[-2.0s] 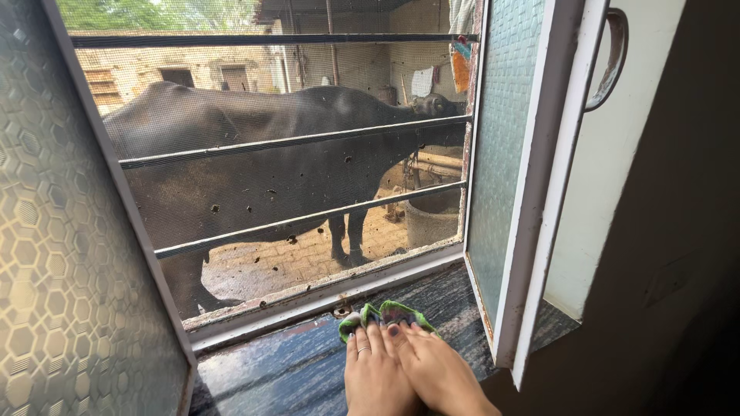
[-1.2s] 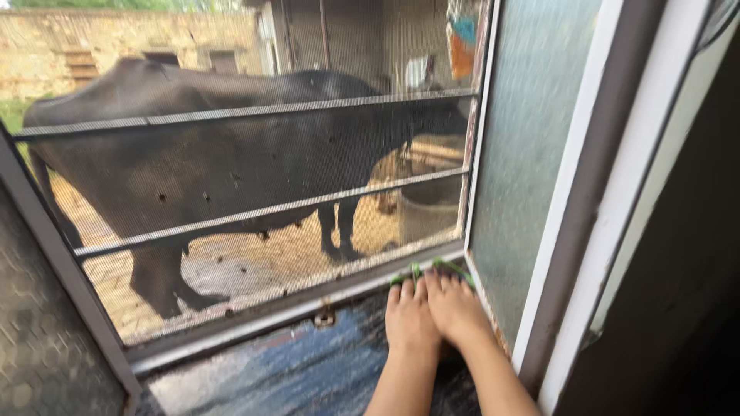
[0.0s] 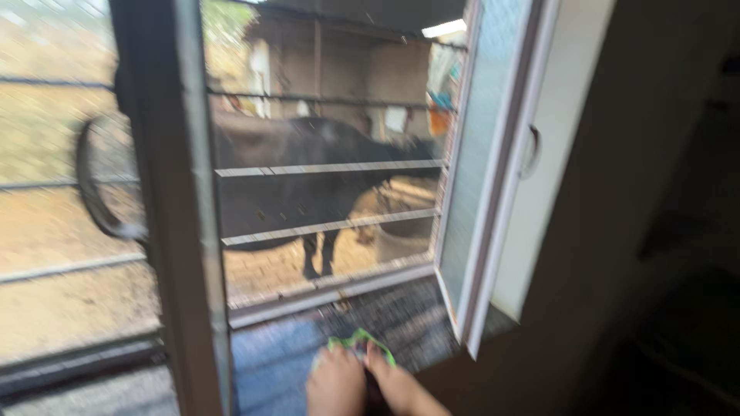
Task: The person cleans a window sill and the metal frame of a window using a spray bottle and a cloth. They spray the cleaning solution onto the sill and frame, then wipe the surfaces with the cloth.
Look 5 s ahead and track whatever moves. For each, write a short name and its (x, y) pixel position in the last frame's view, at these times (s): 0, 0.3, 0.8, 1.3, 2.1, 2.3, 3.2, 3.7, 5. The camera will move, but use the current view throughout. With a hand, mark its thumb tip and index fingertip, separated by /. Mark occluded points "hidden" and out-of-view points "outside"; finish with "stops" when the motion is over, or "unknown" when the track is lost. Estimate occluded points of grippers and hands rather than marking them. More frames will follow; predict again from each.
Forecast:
grey-purple cloth with green edging: (361, 347) (388, 371) (503, 365) (515, 345) (440, 293) (441, 278) (471, 290) (450, 321) (344, 379)
patterned glass window shutter with metal frame: (488, 156) (488, 156) (488, 189) (460, 196) (411, 185) stops
patterned glass window shutter with metal frame: (185, 208) (185, 208) (185, 208) (185, 208) (185, 208) (185, 208) (185, 208) (185, 208) (180, 245)
left hand: (356, 361)/(349, 364) (380, 330)/(394, 335) (524, 291)/(470, 259) (452, 279)/(442, 253) (427, 300)/(435, 279) (425, 301)/(421, 286) (428, 295)/(426, 289) (430, 303)/(431, 301) (213, 281)/(159, 240)
right hand: (374, 349)/(358, 360) (394, 343)/(386, 341) (523, 338)/(519, 333) (527, 339)/(535, 327) (422, 313)/(422, 297) (427, 289)/(430, 282) (468, 303)/(466, 298) (436, 340)/(433, 338) (369, 347)/(348, 360)

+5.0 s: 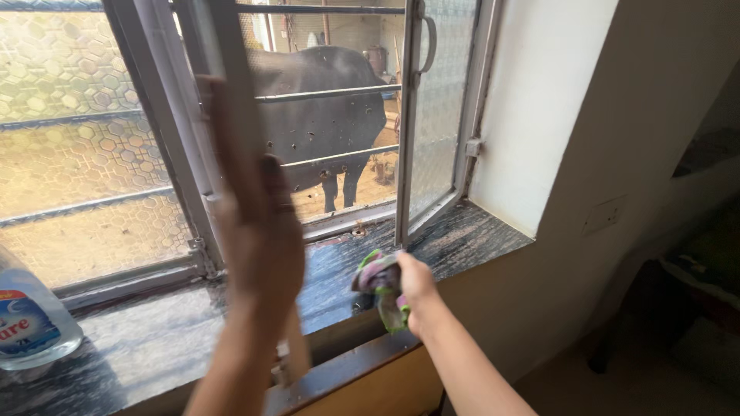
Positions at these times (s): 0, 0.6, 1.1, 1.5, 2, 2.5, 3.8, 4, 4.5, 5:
grey-purple cloth with green edging: (380, 283) (418, 269) (410, 261) (411, 262) (406, 262) (384, 260) (336, 229) (304, 239) (349, 231) (290, 261)
patterned glass window shutter with metal frame: (442, 92) (442, 92) (442, 92) (423, 86) (423, 81) (385, 171) stops
patterned glass window shutter with metal frame: (225, 127) (298, 100) (281, 103) (282, 110) (275, 106) (285, 185) stops
left hand: (264, 159)/(213, 99) (398, 143)/(374, 96) (396, 136)/(365, 90) (368, 139)/(366, 87) (371, 136)/(359, 90) (371, 143)/(356, 103) (284, 236)/(255, 207) (275, 240)/(257, 209) (271, 251)/(263, 209) (264, 270)/(261, 250)
right hand: (402, 255)/(383, 267) (448, 241)/(428, 245) (445, 236)/(426, 238) (441, 237)/(426, 238) (434, 237)/(420, 242) (402, 236)/(391, 239) (314, 244)/(315, 228) (297, 257)/(288, 241) (329, 247)/(329, 230) (303, 272)/(289, 263)

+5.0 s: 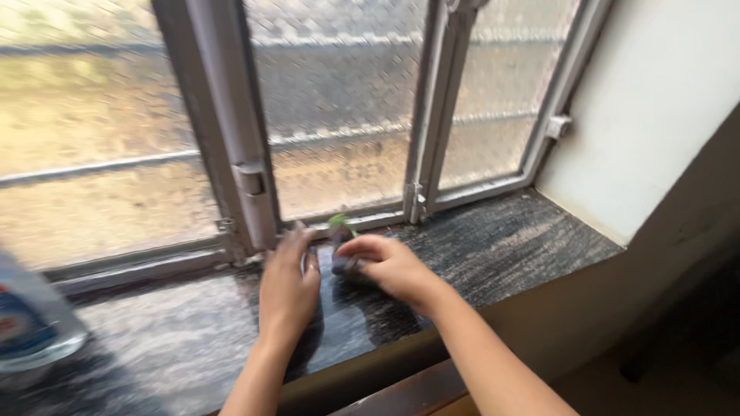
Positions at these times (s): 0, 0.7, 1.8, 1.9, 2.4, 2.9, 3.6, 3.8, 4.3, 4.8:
grey-purple cloth with green edging: (345, 246) (186, 372) (166, 340) (164, 340) (157, 332) (154, 333) (155, 333) (170, 336) (164, 332) (157, 327)
clear spray bottle with blue trigger: (29, 318) (29, 318) (238, 189) (284, 215) (313, 259) (319, 275) (331, 305) (319, 272) (343, 310) (355, 319)
left hand: (312, 256)/(308, 228) (194, 335)/(176, 295) (206, 339)/(184, 296) (210, 335)/(185, 294) (204, 330)/(179, 291) (203, 331)/(178, 292) (215, 339)/(187, 297) (217, 327)/(188, 292) unknown
right hand: (361, 263)/(343, 248) (218, 265)/(228, 253) (59, 151)/(125, 132) (106, 188)/(174, 164) (159, 263)/(200, 176) (146, 289)/(214, 231) (186, 390)/(203, 338) (172, 297)/(204, 264) (178, 307)/(220, 261) (183, 296)/(236, 315)

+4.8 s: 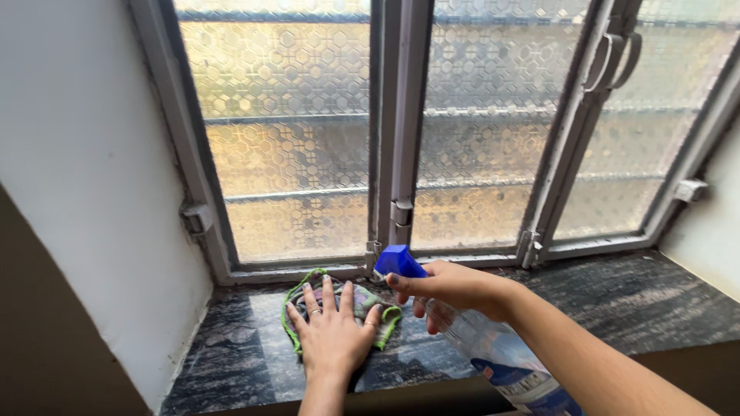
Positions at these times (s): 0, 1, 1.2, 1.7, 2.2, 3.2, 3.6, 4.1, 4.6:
grey-purple cloth with green edging: (338, 307) (337, 305) (342, 308) (381, 311) (463, 316) (252, 335) (281, 321) (247, 310) (244, 336)
clear spray bottle with blue trigger: (480, 337) (422, 324) (459, 321) (610, 341) (604, 340) (255, 222) (227, 220) (205, 231) (225, 236)
left hand: (375, 307)/(344, 280) (318, 307)/(308, 279) (329, 299)/(318, 276) (434, 315)/(406, 286) (515, 330)/(488, 297) (295, 326)/(265, 310) (357, 340)/(325, 302) (317, 323)/(281, 287) (297, 373)/(267, 321)
right hand: (394, 280)/(405, 307) (339, 257)/(357, 278) (376, 251)/(397, 276) (521, 249)/(536, 279) (531, 251)/(539, 274) (195, 162)/(243, 154) (158, 171)/(203, 160) (139, 226)/(205, 176) (252, 321)/(260, 316)

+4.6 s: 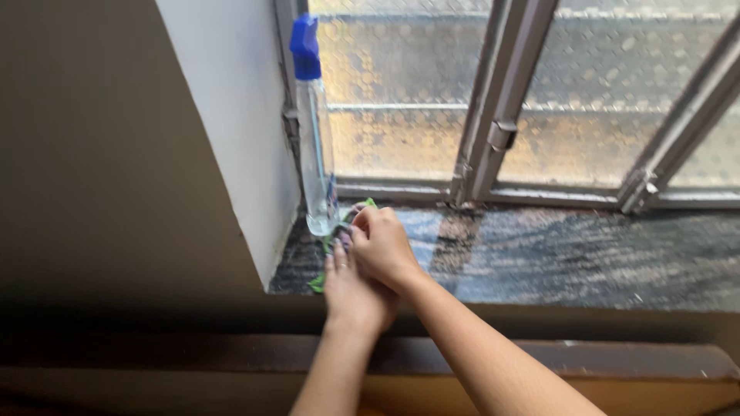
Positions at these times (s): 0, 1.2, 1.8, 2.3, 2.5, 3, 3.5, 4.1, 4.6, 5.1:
grey-purple cloth with green edging: (343, 240) (514, 211) (511, 207) (611, 200) (638, 207) (570, 206) (580, 196) (608, 220) (492, 227) (494, 244)
left hand: (391, 279)/(364, 230) (580, 259)/(549, 211) (551, 260)/(533, 208) (665, 250)/(633, 202) (701, 262)/(665, 208) (635, 257)/(589, 210) (637, 245)/(598, 197) (658, 274)/(632, 229) (538, 292)/(516, 235) (486, 228)/(474, 229)
right hand: (352, 228)/(357, 225) (540, 227)/(533, 216) (507, 219)/(518, 209) (627, 204)/(617, 212) (659, 212)/(652, 213) (588, 219)/(573, 213) (605, 208)/(592, 205) (628, 247)/(622, 236) (509, 247)/(505, 236) (506, 253)/(503, 231)

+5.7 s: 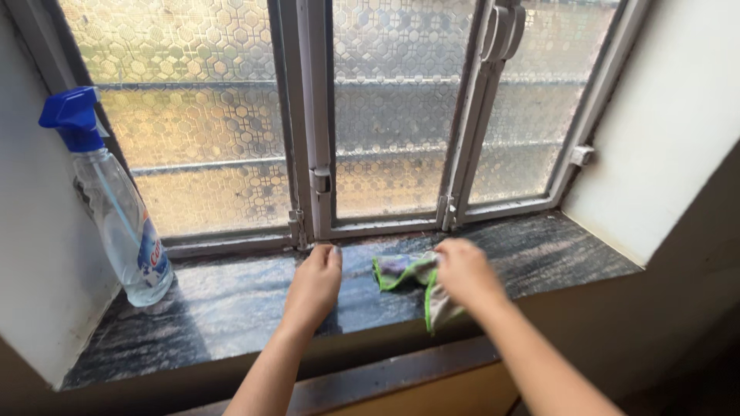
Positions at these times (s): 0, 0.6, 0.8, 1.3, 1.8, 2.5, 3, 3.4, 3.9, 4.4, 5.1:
grey-purple cloth with green edging: (416, 281) (461, 246) (492, 235) (524, 225) (563, 246) (570, 221) (582, 214) (601, 229) (593, 253) (578, 267) (487, 296)
left hand: (335, 252)/(331, 251) (416, 243)/(409, 225) (436, 233)/(429, 218) (497, 231)/(482, 220) (498, 230)/(485, 218) (554, 226)/(538, 218) (574, 215)/(558, 209) (587, 228)/(573, 220) (576, 259)/(565, 250) (552, 279)/(542, 269) (444, 299)/(457, 295)
right hand: (441, 259)/(440, 250) (427, 247)/(436, 238) (466, 237)/(479, 227) (493, 231)/(498, 213) (531, 248)/(547, 232) (545, 232)/(540, 215) (565, 220)/(562, 203) (576, 231)/(581, 215) (571, 263)/(580, 244) (549, 280)/(557, 259) (522, 298)/(500, 275)

